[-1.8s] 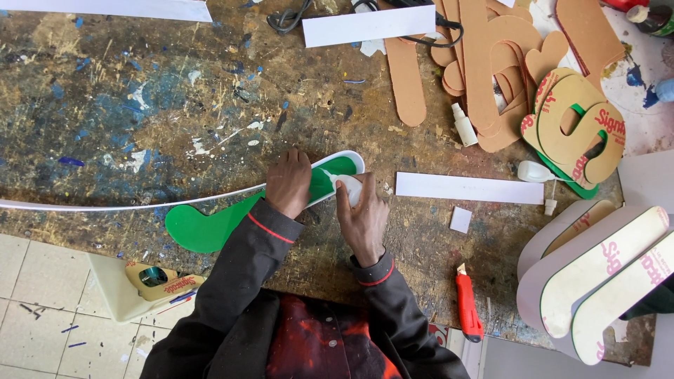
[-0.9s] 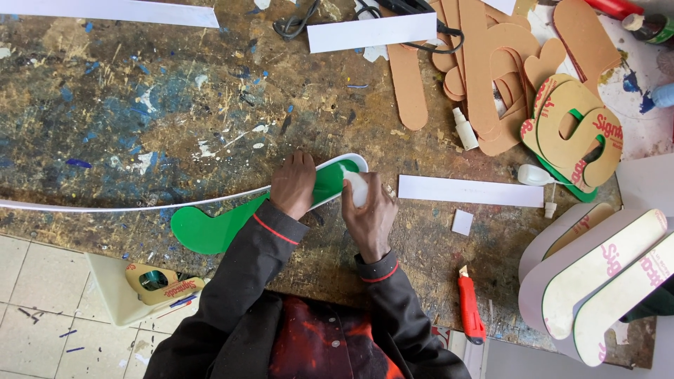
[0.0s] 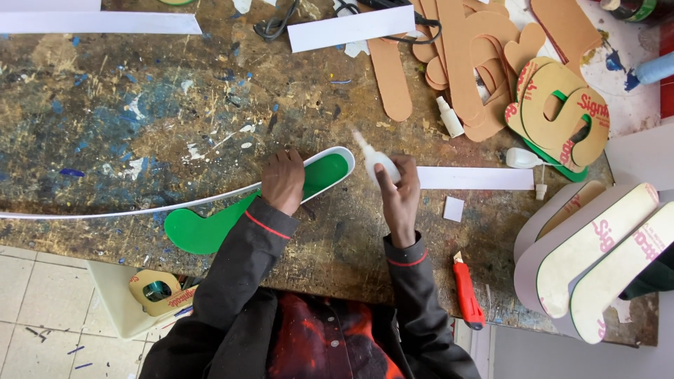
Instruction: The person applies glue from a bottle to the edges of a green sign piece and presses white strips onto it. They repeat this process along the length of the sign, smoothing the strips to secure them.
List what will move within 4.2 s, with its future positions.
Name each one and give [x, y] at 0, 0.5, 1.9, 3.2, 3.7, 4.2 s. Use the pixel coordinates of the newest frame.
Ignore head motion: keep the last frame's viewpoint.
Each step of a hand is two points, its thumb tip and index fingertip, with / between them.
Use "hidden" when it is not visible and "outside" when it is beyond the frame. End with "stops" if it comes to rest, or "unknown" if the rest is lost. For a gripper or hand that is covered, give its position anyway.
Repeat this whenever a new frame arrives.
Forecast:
white glue bottle with thin nozzle: [380, 165] [336, 186] [381, 127] [371, 121] stops
green J-shaped sign piece: [258, 204] [258, 204] [258, 203] [257, 195] [254, 190] [253, 189]
left hand: [293, 169]/[288, 158] [290, 177]/[291, 154] [291, 175]/[289, 157] [272, 180]/[272, 177] [263, 179]/[269, 178] [260, 172]/[267, 179]
right hand: [379, 166]/[388, 160] [326, 180]/[338, 177] [377, 135]/[394, 116] [313, 150]/[319, 156] [311, 149]/[306, 148] [314, 152]/[303, 148]

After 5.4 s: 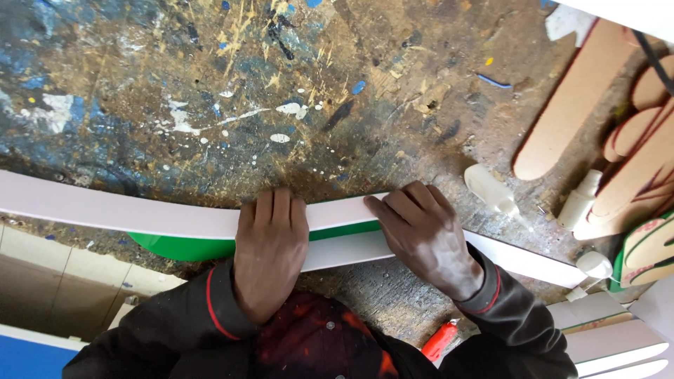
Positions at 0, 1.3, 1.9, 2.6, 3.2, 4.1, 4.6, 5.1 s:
white glue bottle with thin nozzle: [491, 189] [397, 295] [350, 285] [368, 285] [365, 271] [478, 193] stops
green J-shaped sign piece: [276, 237] [271, 216] [273, 221] [272, 216] [270, 213] [271, 219] [272, 239] [269, 226]
long flexible white strip: [168, 219] [146, 203] [148, 210] [149, 203] [149, 200] [145, 206] [146, 234] [143, 210]
left hand: [284, 207]/[291, 222] [286, 207]/[289, 192] [284, 205]/[291, 185] [282, 203]/[290, 184] [280, 202]/[291, 179] [280, 203]/[287, 188] [279, 204]/[288, 189] [276, 196]/[287, 182]
right hand: [382, 201]/[371, 201] [390, 313]/[414, 295] [340, 298]/[363, 290] [366, 297]/[385, 293] [359, 285]/[379, 276] [463, 210]/[509, 212] [344, 241]/[352, 236] [348, 216]/[349, 215]

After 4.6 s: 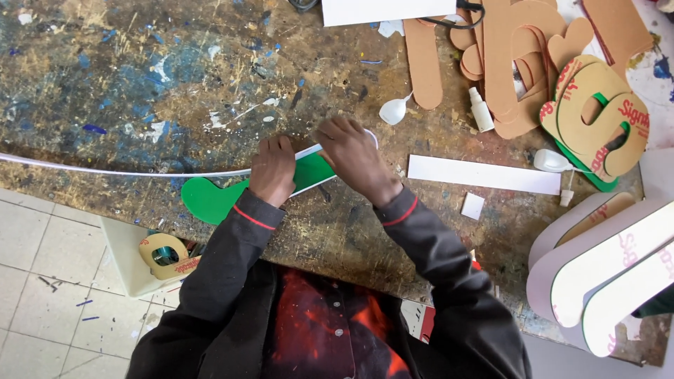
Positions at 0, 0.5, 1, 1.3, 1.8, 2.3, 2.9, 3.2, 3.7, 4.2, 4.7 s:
green J-shaped sign piece: [277, 180] [276, 184] [275, 186] [272, 186] [269, 188] [268, 190] [272, 189] [270, 188] [276, 169] [290, 155] [288, 145]
long flexible white strip: [199, 175] [197, 176] [185, 176] [171, 177] [161, 179] [162, 193] [170, 194] [170, 198] [171, 176] [202, 139] [216, 130]
left hand: [280, 169]/[281, 147] [279, 174]/[281, 154] [271, 182]/[262, 173] [246, 181]/[236, 173] [197, 176]/[193, 175] [200, 184]/[196, 182] [253, 208]/[235, 169] [252, 223]/[239, 165] [250, 195]/[253, 146] [284, 154]/[279, 148] [296, 148]/[294, 141]
right hand: [319, 156]/[319, 141] [319, 147]/[320, 146] [314, 147]/[325, 147] [312, 146]/[323, 149] [317, 149]/[325, 148] [320, 150]/[324, 148] [317, 151]/[320, 148] [313, 151]/[317, 149] [325, 143]/[329, 141] [337, 133]/[345, 138] [335, 127]/[336, 129]

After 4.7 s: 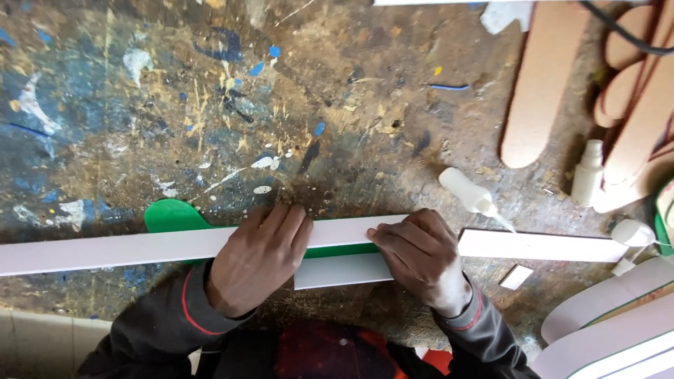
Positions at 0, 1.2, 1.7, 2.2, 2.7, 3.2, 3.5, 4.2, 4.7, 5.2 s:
white glue bottle with thin nozzle: [468, 192] [468, 192] [468, 192] [468, 192] [468, 192] [468, 192] [497, 211] [404, 234] [366, 312] [342, 308]
green J-shaped sign piece: [295, 248] [285, 249] [284, 247] [292, 252] [294, 258] [299, 218] [298, 213] [313, 212] [321, 230] [322, 227]
long flexible white strip: [174, 245] [146, 244] [149, 243] [149, 249] [147, 272] [150, 224] [148, 219] [164, 223] [174, 246] [173, 244]
left hand: [306, 231]/[303, 219] [257, 223]/[252, 226] [252, 223]/[248, 227] [248, 222]/[238, 237] [238, 223]/[239, 223] [231, 214]/[236, 200] [231, 212]/[236, 200] [251, 214]/[258, 194] [264, 229]/[268, 213] [266, 225]/[269, 208]
right hand: [372, 233]/[373, 237] [374, 225]/[375, 230] [371, 226]/[376, 231] [375, 227]/[379, 238] [378, 258]/[386, 262] [457, 236]/[513, 228] [484, 234]/[507, 221] [381, 251]/[424, 239] [353, 345]/[383, 321] [327, 334]/[352, 320]

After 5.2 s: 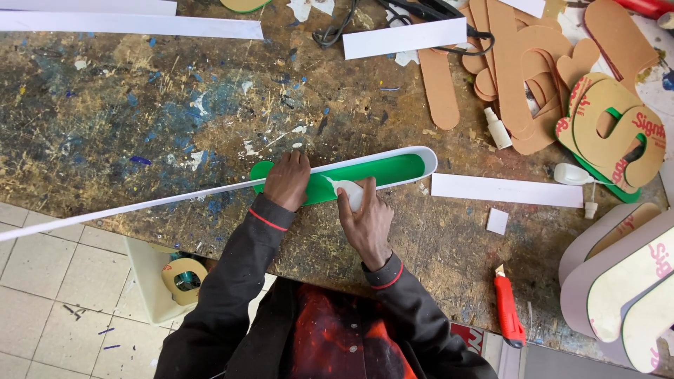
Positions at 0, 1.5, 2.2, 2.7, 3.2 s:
white glue bottle with thin nozzle: [349, 192] [373, 186] [400, 183] [365, 186] [336, 195]
right hand: [338, 190]/[354, 187] [368, 181]/[383, 184] [394, 176]/[409, 177] [357, 181]/[371, 180] [328, 191]/[340, 187]

